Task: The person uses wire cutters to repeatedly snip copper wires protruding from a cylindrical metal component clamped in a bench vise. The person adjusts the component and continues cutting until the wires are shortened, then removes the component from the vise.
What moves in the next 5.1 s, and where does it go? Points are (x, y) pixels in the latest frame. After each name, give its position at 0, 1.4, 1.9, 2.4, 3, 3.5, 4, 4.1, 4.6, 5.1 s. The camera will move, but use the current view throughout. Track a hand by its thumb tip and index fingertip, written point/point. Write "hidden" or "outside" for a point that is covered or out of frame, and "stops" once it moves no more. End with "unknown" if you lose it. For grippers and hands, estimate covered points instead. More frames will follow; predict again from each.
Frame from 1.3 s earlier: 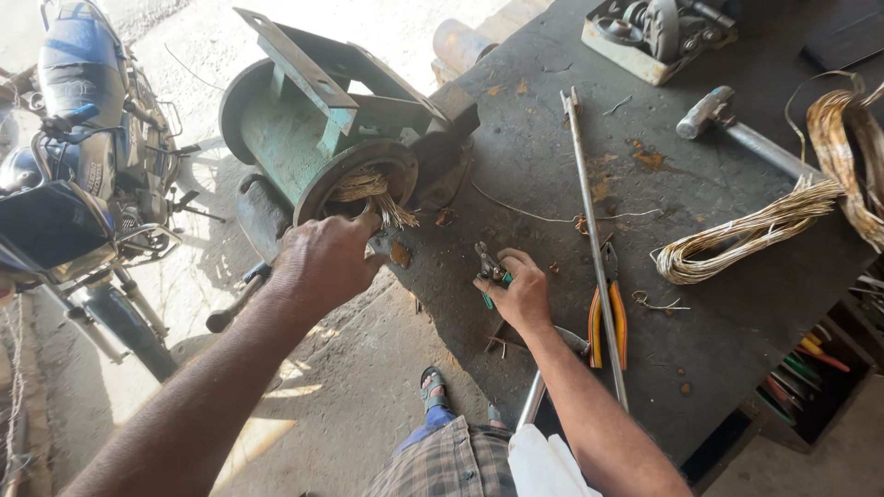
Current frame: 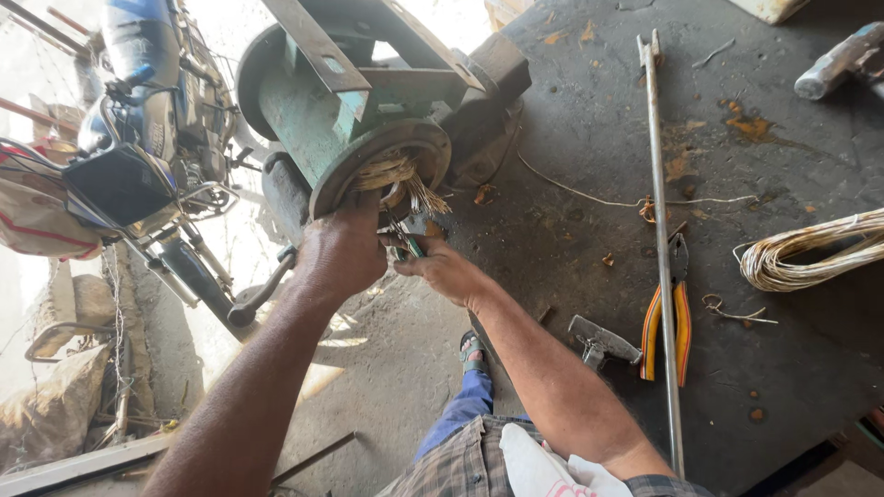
green-handled wire cutters: (405, 240) (409, 251) (411, 258) (403, 257) (402, 261) (402, 238) (407, 249) (405, 249) (402, 240) (401, 252)
left hand: (379, 248)/(371, 197) (432, 270)/(406, 253) (391, 241)/(386, 195) (384, 231)/(367, 207) (370, 210)/(368, 201) (377, 220)/(369, 203) (376, 217)/(369, 200) (377, 215)/(369, 194) (374, 214)/(369, 211) (374, 216)/(369, 210)
right hand: (400, 260)/(384, 237) (395, 247)/(396, 265) (400, 263)/(387, 258) (394, 271)/(383, 272) (400, 284)/(389, 272) (394, 259)/(390, 263) (400, 264)/(397, 271) (402, 260)/(395, 266) stops

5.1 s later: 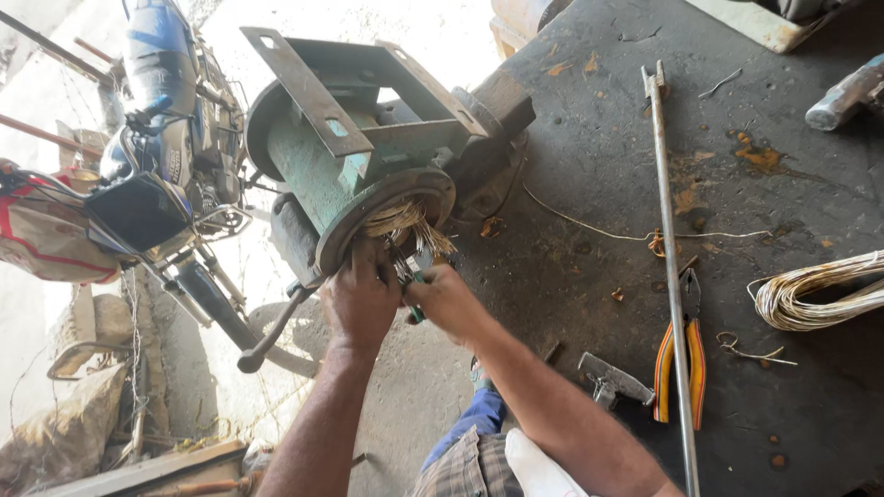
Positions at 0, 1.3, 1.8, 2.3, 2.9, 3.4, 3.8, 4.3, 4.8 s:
green-handled wire cutters: (410, 280) (441, 267) (418, 291) (413, 280) (414, 280) (414, 279) (410, 265) (405, 272) (414, 274)
left hand: (382, 248)/(378, 242) (382, 274)/(377, 260) (386, 261)/(379, 220) (386, 257)/(381, 231) (394, 267)/(388, 254) (391, 262)/(388, 253) (388, 266)/(384, 255) (389, 272)/(383, 261) (387, 270)/(381, 264)
right hand: (407, 283)/(401, 294) (431, 267)/(432, 284) (420, 313)/(403, 305) (403, 290)/(406, 308) (411, 293)/(409, 302) (409, 288)/(405, 295) (410, 283)/(409, 293) (403, 279)/(399, 289) (411, 300)/(398, 289)

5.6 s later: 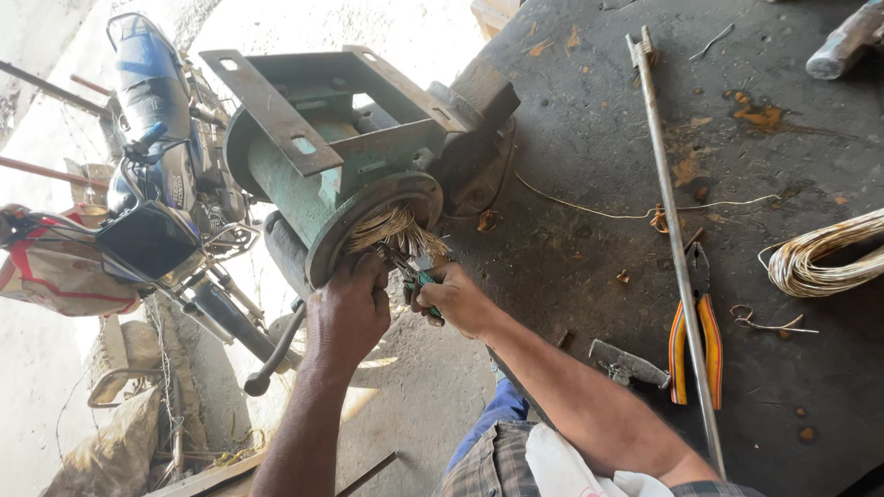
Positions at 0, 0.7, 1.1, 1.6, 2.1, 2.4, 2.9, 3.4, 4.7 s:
green-handled wire cutters: (418, 280) (426, 297) (396, 289) (430, 301) (420, 295) (427, 291) (411, 298) (413, 277) (560, 252)
left hand: (377, 290)/(378, 279) (379, 289)/(379, 273) (379, 303)/(370, 276) (382, 289)/(377, 245) (388, 273)/(378, 244) (386, 270)/(376, 243) (384, 273)/(371, 256) (386, 279)/(375, 267) (420, 286)/(384, 267)
right hand: (418, 298)/(413, 307) (411, 313)/(418, 334) (392, 299)/(404, 327) (418, 305)/(415, 317) (413, 310)/(406, 317) (413, 306)/(405, 304) (407, 303)/(396, 315) (405, 283)/(407, 303) (522, 276)/(556, 262)

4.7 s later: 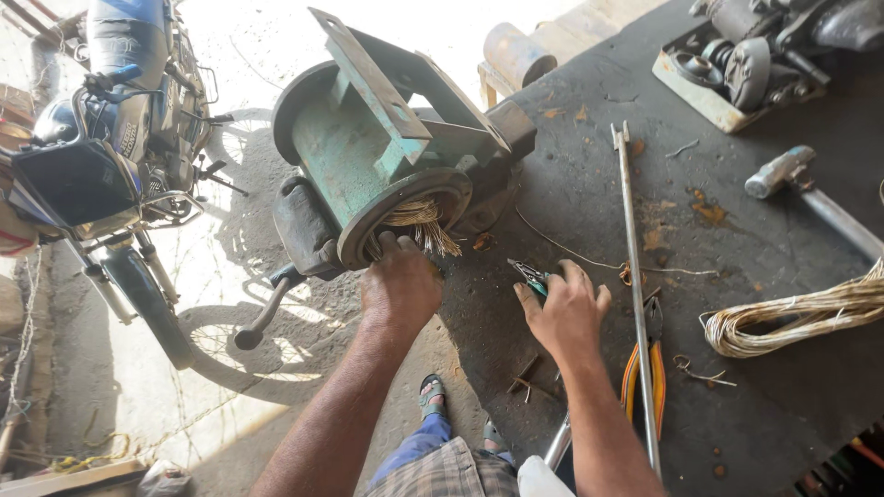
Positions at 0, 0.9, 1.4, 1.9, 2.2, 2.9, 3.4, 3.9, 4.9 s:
green-handled wire cutters: (533, 280) (524, 280) (524, 280) (524, 280) (524, 280) (515, 269) (509, 260) (535, 290) (447, 269)
left hand: (433, 274)/(401, 249) (379, 348)/(375, 323) (358, 280)/(389, 235) (391, 298)/(391, 268) (395, 313)/(393, 268) (405, 333)/(413, 320) (407, 281)/(402, 234) (405, 193)/(391, 202) (419, 259)/(411, 241)
right hand: (519, 286)/(548, 281) (390, 236)/(457, 200) (414, 241)/(440, 245) (418, 224)/(453, 238) (431, 232)/(461, 228) (446, 255)/(469, 225) (503, 293)/(517, 272) (531, 294)/(523, 302) (450, 289)/(433, 287)

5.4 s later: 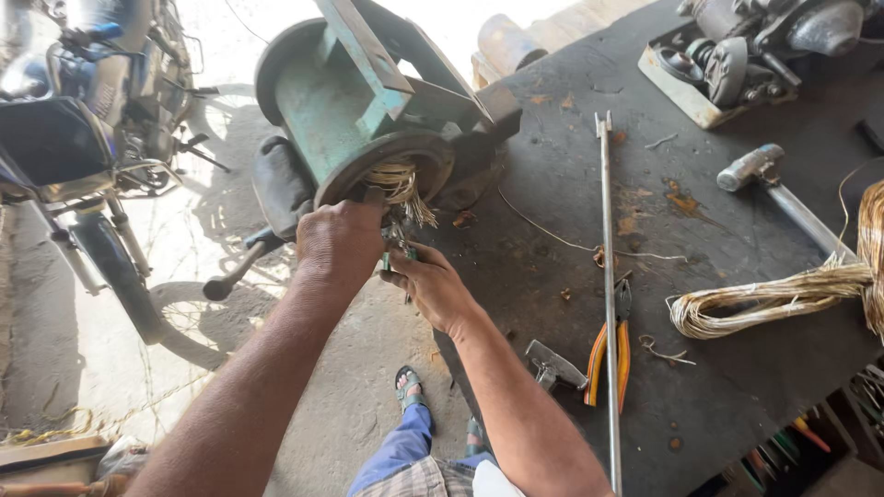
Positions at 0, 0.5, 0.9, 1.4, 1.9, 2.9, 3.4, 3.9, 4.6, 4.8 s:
green-handled wire cutters: (396, 246) (394, 256) (392, 246) (389, 245) (399, 248) (393, 252) (380, 251) (381, 244) stops
left hand: (371, 220)/(370, 206) (370, 219)/(370, 219) (369, 205)/(370, 208) (380, 195)/(367, 204) (383, 223)/(369, 217) (378, 201)/(365, 215) (373, 208)/(360, 199) (382, 203)/(370, 193) (381, 194)/(373, 195) (382, 195)/(371, 194)
right hand: (388, 252)/(373, 248) (384, 256)/(371, 249) (384, 250)/(372, 246) (381, 250)/(367, 245) (382, 245)/(371, 259) (391, 245)/(383, 251) (379, 264)/(382, 244) (371, 253)/(364, 261) (378, 239)/(367, 247) (372, 241)/(364, 259)

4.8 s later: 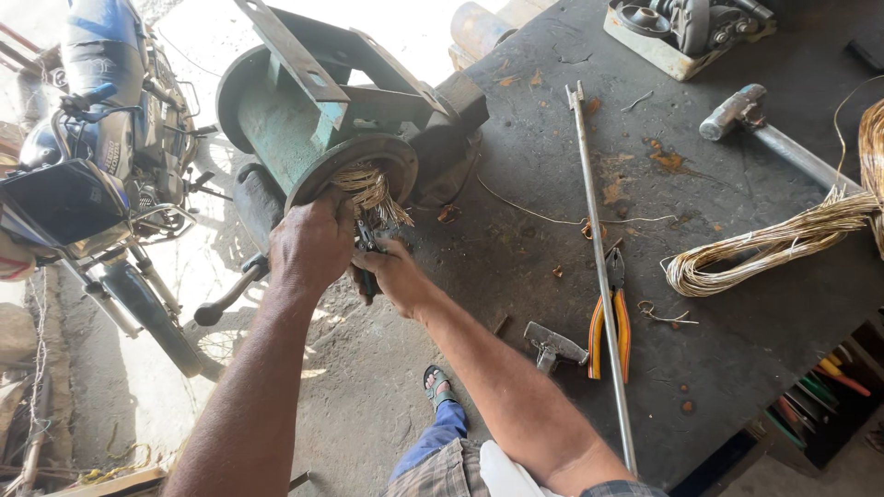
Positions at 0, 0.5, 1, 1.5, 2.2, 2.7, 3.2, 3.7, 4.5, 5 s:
green-handled wire cutters: (367, 248) (370, 240) (371, 249) (370, 242) (377, 251) (376, 252) (377, 245) (378, 247) (375, 251) (558, 223)
left hand: (350, 202)/(343, 203) (352, 209)/(342, 209) (350, 205)/(340, 206) (354, 207)/(342, 209) (359, 205)/(347, 206) (353, 211)/(344, 224) (349, 212)/(343, 221) (351, 215)/(344, 223) (362, 250)/(345, 225) (379, 269)/(340, 221)
right hand: (353, 248)/(348, 267) (358, 243)/(360, 229) (364, 254)/(362, 264) (365, 246)/(360, 254) (373, 265)/(366, 257) (362, 257)/(364, 272) (369, 262)/(365, 265) (370, 259)/(368, 264) (366, 259)/(364, 270) (542, 221)/(526, 218)

